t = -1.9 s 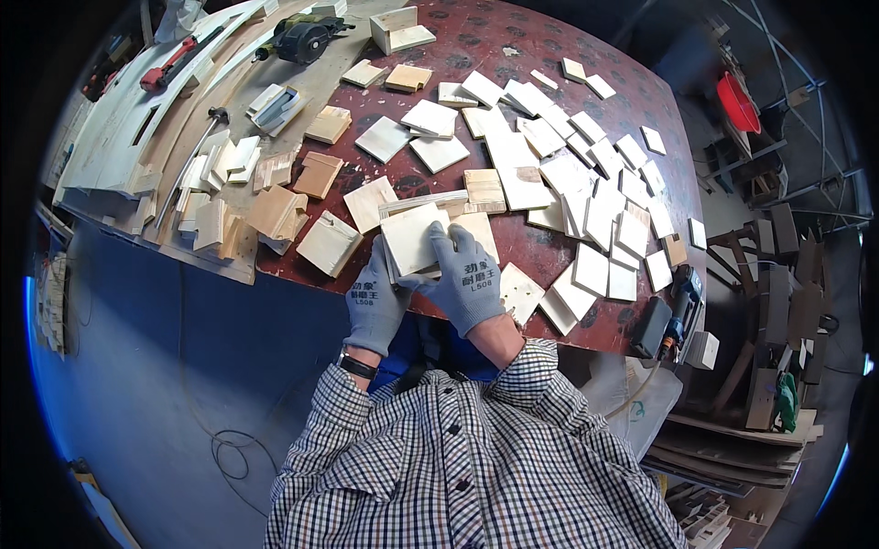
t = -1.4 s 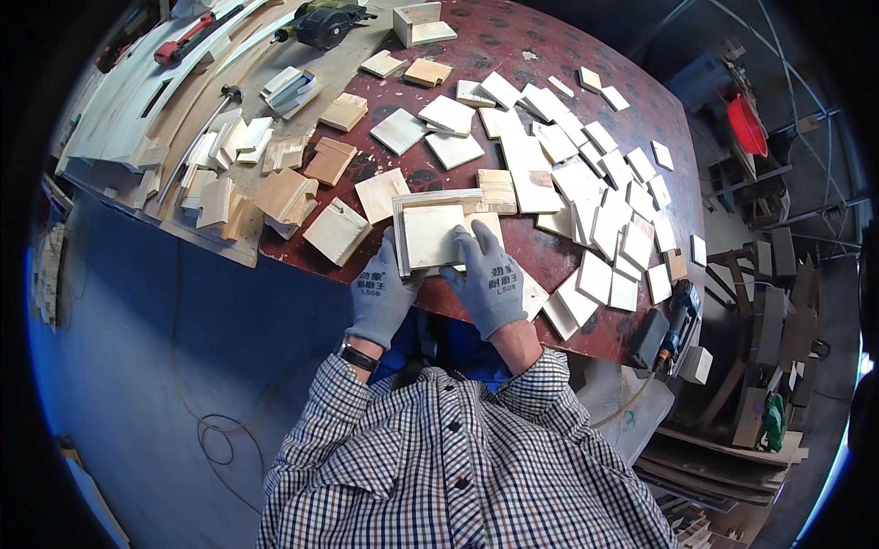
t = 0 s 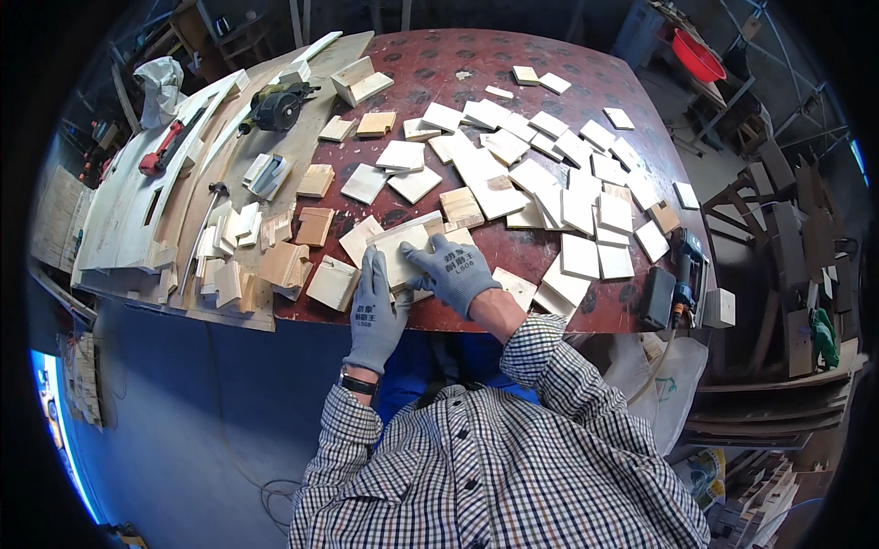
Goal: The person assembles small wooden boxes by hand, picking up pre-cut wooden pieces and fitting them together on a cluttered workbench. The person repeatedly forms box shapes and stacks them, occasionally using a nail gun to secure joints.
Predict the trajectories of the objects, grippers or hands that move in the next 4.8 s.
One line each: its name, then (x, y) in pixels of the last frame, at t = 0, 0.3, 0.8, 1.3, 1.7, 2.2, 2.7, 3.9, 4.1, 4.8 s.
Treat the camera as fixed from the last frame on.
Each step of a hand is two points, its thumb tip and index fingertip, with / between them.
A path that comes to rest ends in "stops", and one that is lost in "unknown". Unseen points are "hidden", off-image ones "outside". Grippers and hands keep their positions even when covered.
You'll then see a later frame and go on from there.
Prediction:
pale square wooden tile: (404, 254) (415, 247) (532, 251) (524, 250) stops
pale square wooden tile: hidden hidden (417, 258) (396, 239) (459, 299) (568, 271) (572, 270) (551, 258) stops
left hand: (408, 292)/(377, 252) (406, 288)/(383, 251) (430, 289)/(405, 240) (395, 267)/(380, 235) (435, 328)/(457, 291) (419, 290)/(391, 255) (416, 285)/(392, 261) (419, 308)/(396, 275) (423, 314)/(398, 282) (430, 322)/(402, 286)
right hand: (418, 279)/(406, 248) (433, 263)/(426, 237) (531, 270)/(538, 244) (532, 271)/(540, 251) (485, 308)/(489, 271) (581, 276)/(588, 263) (586, 275)/(592, 265) (529, 172)/(542, 140) (505, 142)/(521, 110) (486, 116)/(497, 85)

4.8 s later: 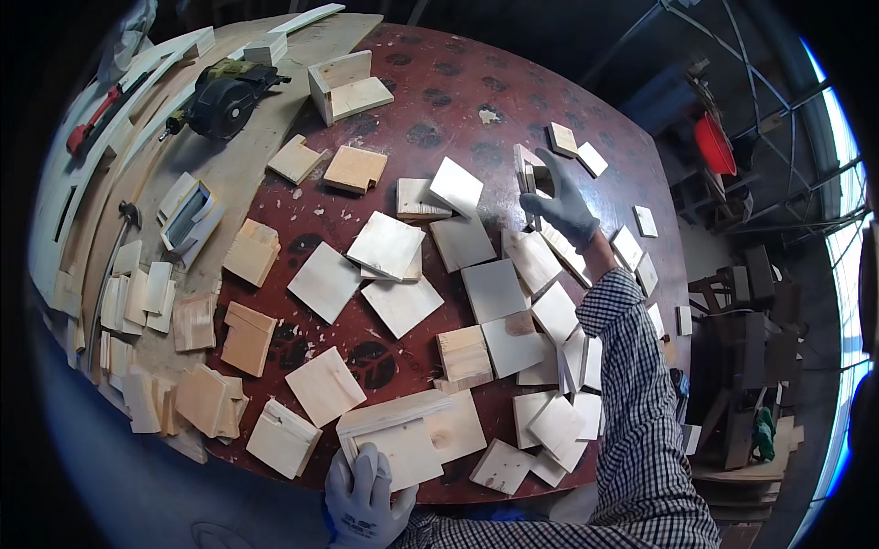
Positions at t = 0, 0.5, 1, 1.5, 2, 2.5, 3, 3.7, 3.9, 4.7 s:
small stack of pale wooden tiles: (529, 178) (556, 354) (527, 405) (516, 413) stops
white square wooden tile: hidden hidden hidden hidden (612, 267) (612, 267) (617, 267) (608, 275) (616, 350) (396, 456)
left hand: (409, 486)/(379, 459) (390, 468)/(364, 440) (385, 451)/(360, 425) (385, 452)/(362, 427) (388, 458)/(365, 429) (386, 467)/(365, 440) (387, 467)/(366, 439) (393, 456)/(369, 428) (394, 454)/(369, 425) (382, 455)/(349, 420)
right hand: (517, 204)/(535, 153) (535, 399)/(550, 293) (502, 427)/(526, 362) (498, 430)/(510, 371) (578, 285)/(579, 270) (573, 267)/(572, 248) (558, 266)/(582, 266) (595, 274)/(609, 254) (592, 346)/(599, 307) (420, 429)/(447, 384)

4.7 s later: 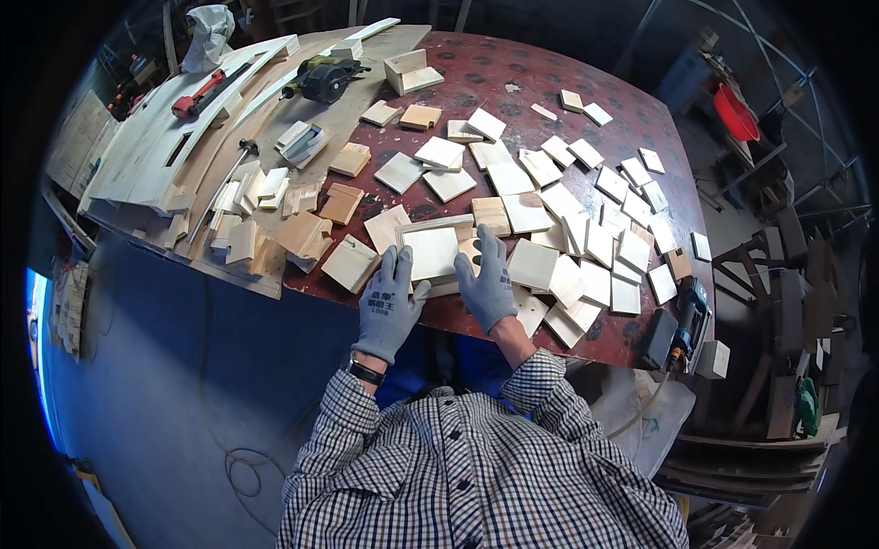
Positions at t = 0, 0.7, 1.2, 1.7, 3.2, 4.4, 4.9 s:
brown wooden piece: (302, 233) (302, 233) (302, 233) (302, 233) (302, 233) (302, 224) (285, 223)
left hand: (424, 286)/(404, 250) (413, 268)/(397, 238) (408, 268)/(397, 251) (407, 269)/(396, 252) (390, 306)/(386, 286) (317, 239)/(290, 214) (298, 235)/(281, 217)
right hand: (454, 258)/(477, 230) (434, 268)/(459, 241) (433, 271)/(460, 241) (433, 271)/(459, 242) (520, 247)/(524, 224) (595, 298)/(607, 281) unknown

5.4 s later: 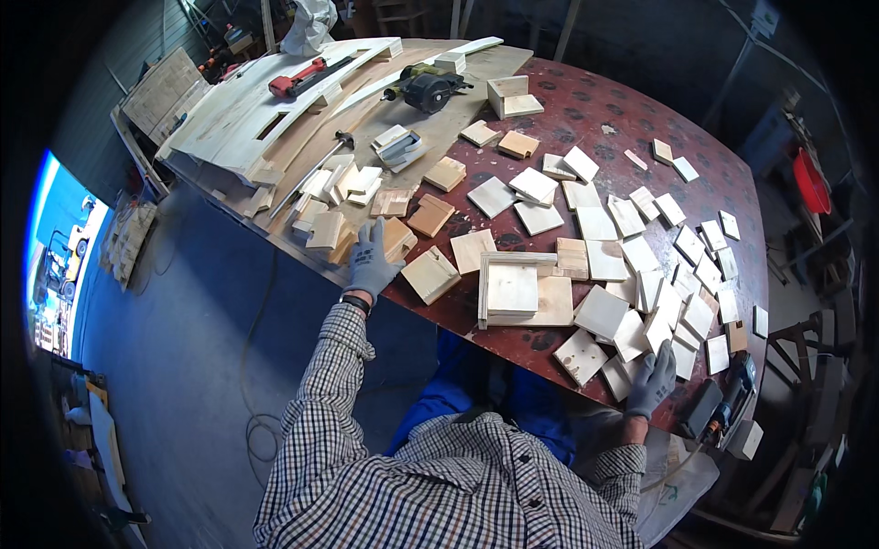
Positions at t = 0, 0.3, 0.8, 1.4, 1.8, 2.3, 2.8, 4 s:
pale square wooden board: (492, 198) (492, 198) (492, 198) (492, 195) (467, 175) (561, 337) (612, 383) (536, 331)
left hand: (401, 263)/(380, 218) (399, 264)/(375, 222) (417, 230)/(399, 191) (493, 214)/(477, 180) (452, 161)/(463, 163) (513, 298)/(568, 294) (561, 366)/(618, 323) (502, 292)/(561, 303)

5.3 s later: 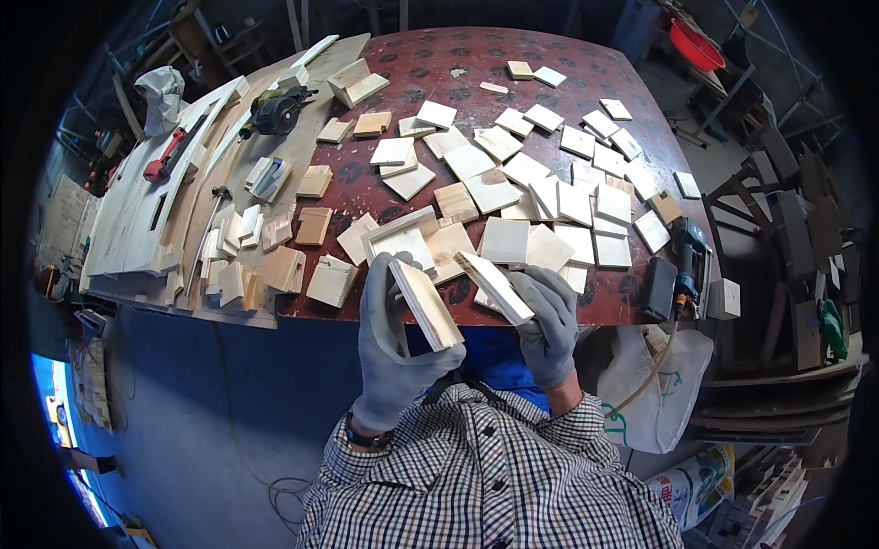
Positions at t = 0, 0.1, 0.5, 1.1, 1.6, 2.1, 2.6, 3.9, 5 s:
pale square wooden board: (424, 303) (427, 303) (434, 305) (431, 309) (428, 316) (405, 330) (440, 321) (405, 255) (405, 255)
white square wooden tile: (494, 287) (495, 286) (486, 289) (452, 303) (442, 308) (432, 323) (476, 315) hidden hidden
pale square wooden tile: (652, 231) (652, 231) (652, 231) (652, 231) (652, 231) (652, 231) (652, 231) (643, 223) (654, 255)
left hand: (474, 360)/(380, 257) (474, 361)/(382, 258) (478, 356)/(393, 261) (473, 353)/(394, 258) (459, 349)/(410, 274) (421, 343)/(400, 281) (459, 337)/(428, 271) (410, 332)/(400, 301) (410, 332)/(400, 302)
right hand: (512, 319)/(520, 288) (511, 318)/(521, 287) (504, 322)/(512, 290) (466, 349)/(469, 312) (458, 367)/(453, 320) (435, 380)/(438, 308) (454, 359)/(468, 300) (624, 233)/(655, 224) (639, 298)/(663, 256)

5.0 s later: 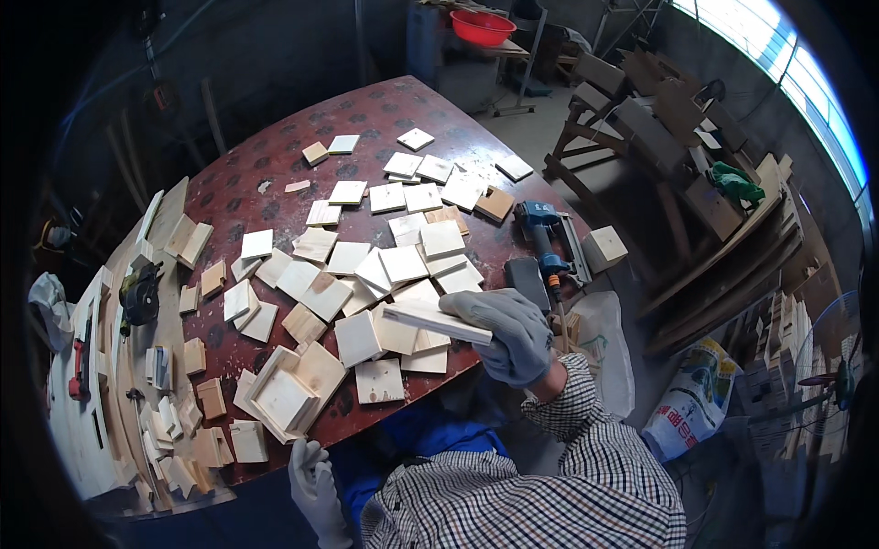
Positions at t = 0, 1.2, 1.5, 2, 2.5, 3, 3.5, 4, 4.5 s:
pale square wooden tile: (437, 323) (368, 457) (364, 439) (361, 432) (329, 447) (343, 447) (344, 381) (316, 375) (295, 372)
left hand: (319, 463)/(300, 440) (369, 458)/(341, 436) (365, 446)/(358, 438) (368, 439)/(351, 437) (315, 449)/(331, 449) (344, 452)/(340, 445) (309, 421)/(269, 394) (310, 429)/(274, 395) (302, 426)/(269, 394)
right hand: (463, 352)/(460, 304) (400, 449)/(382, 409) (389, 439)/(380, 388) (384, 427)/(384, 398) (420, 360)/(424, 338) (365, 443)/(359, 420) (357, 375)/(356, 354) (317, 364)/(323, 352) (277, 395)/(308, 372)

